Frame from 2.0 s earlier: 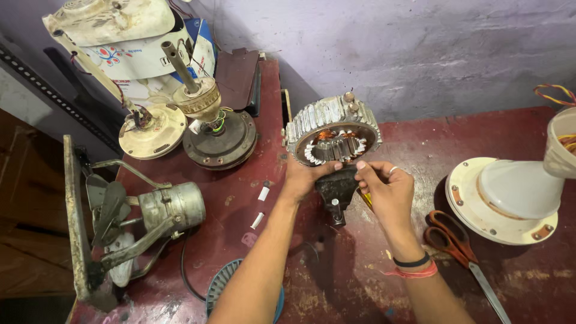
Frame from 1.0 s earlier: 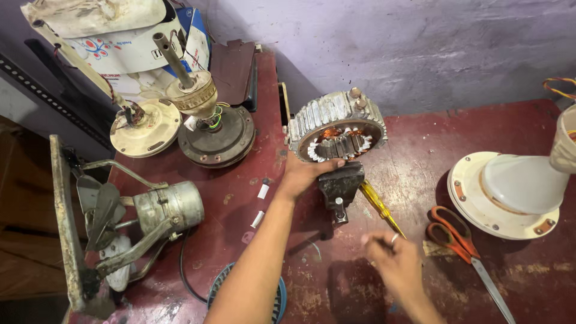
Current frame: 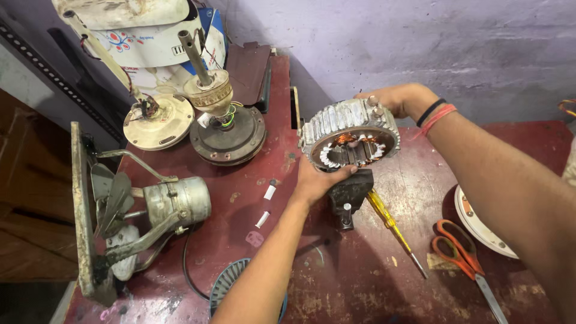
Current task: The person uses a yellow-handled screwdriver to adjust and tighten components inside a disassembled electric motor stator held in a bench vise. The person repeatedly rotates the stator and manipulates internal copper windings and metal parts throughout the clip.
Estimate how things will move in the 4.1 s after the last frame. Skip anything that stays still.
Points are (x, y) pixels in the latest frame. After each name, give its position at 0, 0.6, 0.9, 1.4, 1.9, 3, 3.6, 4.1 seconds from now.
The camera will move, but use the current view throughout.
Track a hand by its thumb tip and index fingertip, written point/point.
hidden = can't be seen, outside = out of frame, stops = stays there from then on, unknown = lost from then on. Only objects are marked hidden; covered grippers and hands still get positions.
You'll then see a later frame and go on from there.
left hand: (355, 170)/(344, 141) (355, 171)/(343, 141) (354, 169)/(344, 140) (354, 169)/(343, 140) (355, 169)/(344, 139) (365, 171)/(359, 182) (366, 166)/(358, 179) (370, 174)/(363, 185)
right hand: (357, 119)/(351, 115) (358, 115)/(350, 112) (357, 120)/(350, 115) (383, 104)/(365, 112) (381, 96)/(361, 105) (373, 167)/(363, 137) stops

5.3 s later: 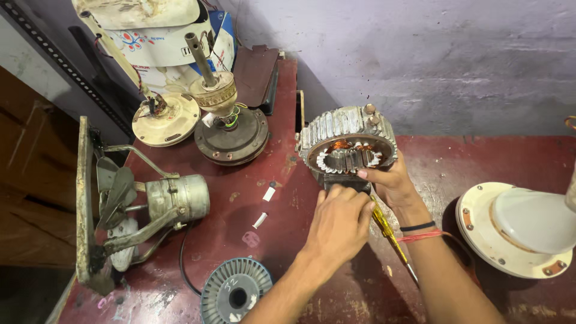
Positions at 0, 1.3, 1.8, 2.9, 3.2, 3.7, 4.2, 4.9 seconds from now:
left hand: (372, 205)/(366, 208) (375, 225)/(386, 211) (341, 191)/(297, 170) (350, 177)/(345, 150) (348, 179)/(344, 152) (349, 179)/(345, 149) stops
right hand: (360, 172)/(359, 142) (365, 173)/(363, 140) (363, 174)/(362, 142) (361, 173)/(363, 141) (361, 175)/(361, 143) (359, 176)/(359, 145) (360, 174)/(360, 143) (369, 184)/(371, 144)

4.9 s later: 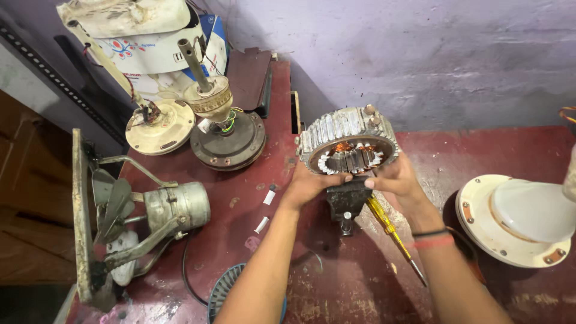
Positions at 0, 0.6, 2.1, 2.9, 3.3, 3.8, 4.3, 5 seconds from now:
right hand: (370, 184)/(370, 143) (375, 194)/(374, 198) (369, 297)/(368, 287) (371, 172)/(369, 118) (357, 171)/(370, 124) (363, 176)/(375, 124) (374, 167)/(379, 108) (396, 170)/(399, 122)

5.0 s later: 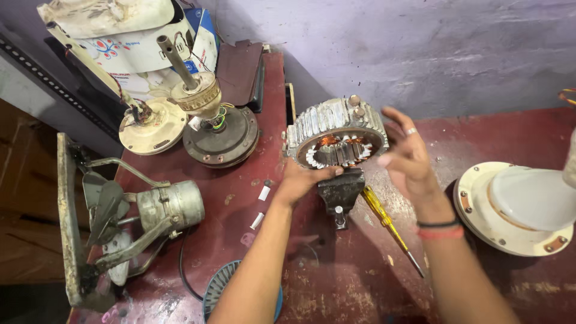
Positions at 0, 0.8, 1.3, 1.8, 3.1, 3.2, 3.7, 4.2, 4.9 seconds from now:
left hand: (340, 173)/(330, 141) (341, 172)/(329, 141) (326, 183)/(309, 134) (337, 190)/(335, 173) (337, 187)/(337, 179) (318, 188)/(320, 182) (266, 115)/(300, 123) (292, 109)/(322, 118) (290, 116)/(311, 121)
right hand: (383, 161)/(385, 111) (367, 201)/(371, 198) (366, 229)/(369, 227) (370, 231)/(373, 231) (364, 167)/(369, 162) (355, 164)/(359, 161) (339, 154)/(346, 152) (340, 147)/(345, 146) (343, 171)/(348, 168)

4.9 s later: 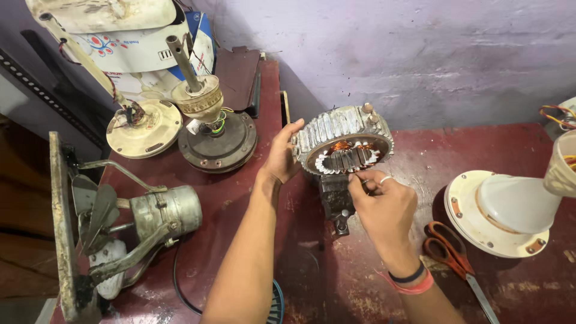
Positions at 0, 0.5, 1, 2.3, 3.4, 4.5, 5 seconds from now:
right hand: (356, 176)/(359, 173) (364, 177)/(364, 177) (351, 177)/(355, 172) (348, 175)/(353, 172) (361, 162)/(365, 179) (363, 168)/(365, 183) (364, 172)/(366, 182)

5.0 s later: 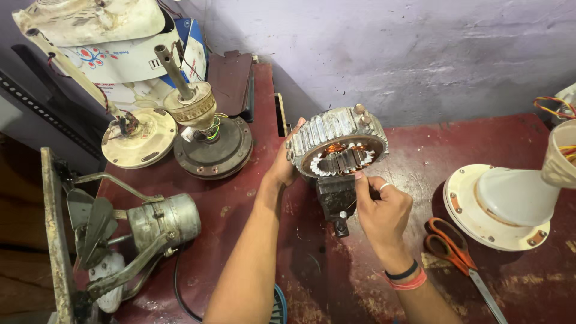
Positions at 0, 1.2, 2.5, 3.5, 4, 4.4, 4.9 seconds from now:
left hand: (298, 122)/(324, 126) (292, 149)/(308, 141) (342, 176)/(333, 149) (341, 178)/(333, 150) (340, 177)/(331, 149) stops
right hand: (360, 172)/(363, 183) (355, 174)/(354, 134) (368, 186)/(366, 185) (383, 205)/(373, 205) (375, 226)/(368, 230) (349, 314)/(348, 303) (369, 173)/(373, 110)

